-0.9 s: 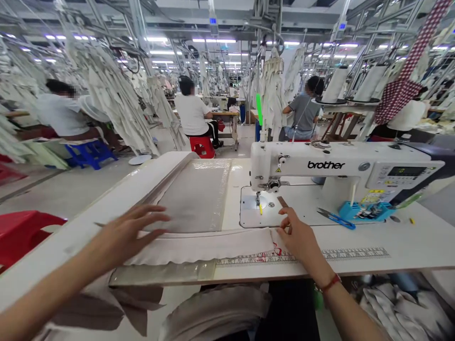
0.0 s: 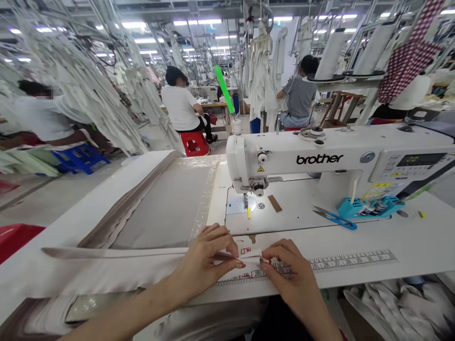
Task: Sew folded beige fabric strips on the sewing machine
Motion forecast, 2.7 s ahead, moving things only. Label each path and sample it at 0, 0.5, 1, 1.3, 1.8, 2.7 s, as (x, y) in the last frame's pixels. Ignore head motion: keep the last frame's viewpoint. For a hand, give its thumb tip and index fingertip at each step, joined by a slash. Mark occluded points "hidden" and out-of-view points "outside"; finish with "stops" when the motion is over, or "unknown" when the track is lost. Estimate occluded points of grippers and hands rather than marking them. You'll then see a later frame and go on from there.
folded beige fabric strip: (146, 268) (126, 276) (123, 280) (120, 281) (129, 284) (124, 257)
left hand: (244, 257)/(235, 260) (236, 281)/(222, 281) (235, 289)/(221, 286) (231, 288)/(224, 284) (214, 324)/(228, 321) (221, 228)/(228, 228)
right hand: (261, 261)/(260, 260) (252, 281)/(244, 278) (252, 293)/(241, 277) (236, 299)/(232, 303) (248, 290)/(238, 287) (239, 243)/(247, 261)

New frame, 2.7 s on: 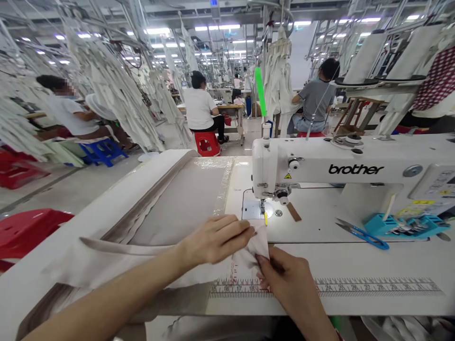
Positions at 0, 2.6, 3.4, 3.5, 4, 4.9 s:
folded beige fabric strip: (149, 263) (176, 230) (174, 226) (173, 223) (194, 229) (167, 223)
left hand: (246, 240)/(252, 240) (252, 220)/(245, 224) (252, 216)/(245, 222) (252, 213)/(246, 218) (255, 204)/(249, 207) (255, 216)/(252, 225)

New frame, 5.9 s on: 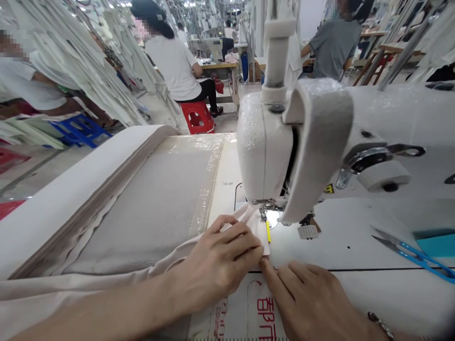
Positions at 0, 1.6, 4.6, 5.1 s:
folded beige fabric strip: (100, 289) outside (248, 319) (249, 283)
left hand: (258, 249)/(265, 254) (196, 222)/(180, 244) (244, 291)/(264, 261) (254, 231)/(257, 219)
right hand: (287, 285)/(261, 263) (282, 247)/(261, 235) unknown

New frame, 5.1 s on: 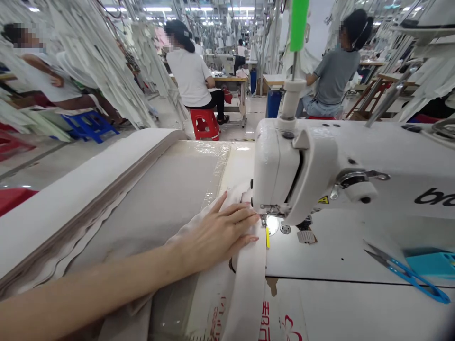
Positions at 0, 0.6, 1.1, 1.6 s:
folded beige fabric strip: (247, 284) (244, 281) (204, 314) (152, 284)
left hand: (256, 235)/(258, 225) (248, 189)/(251, 186) (240, 177)/(244, 177) (11, 339)/(55, 286)

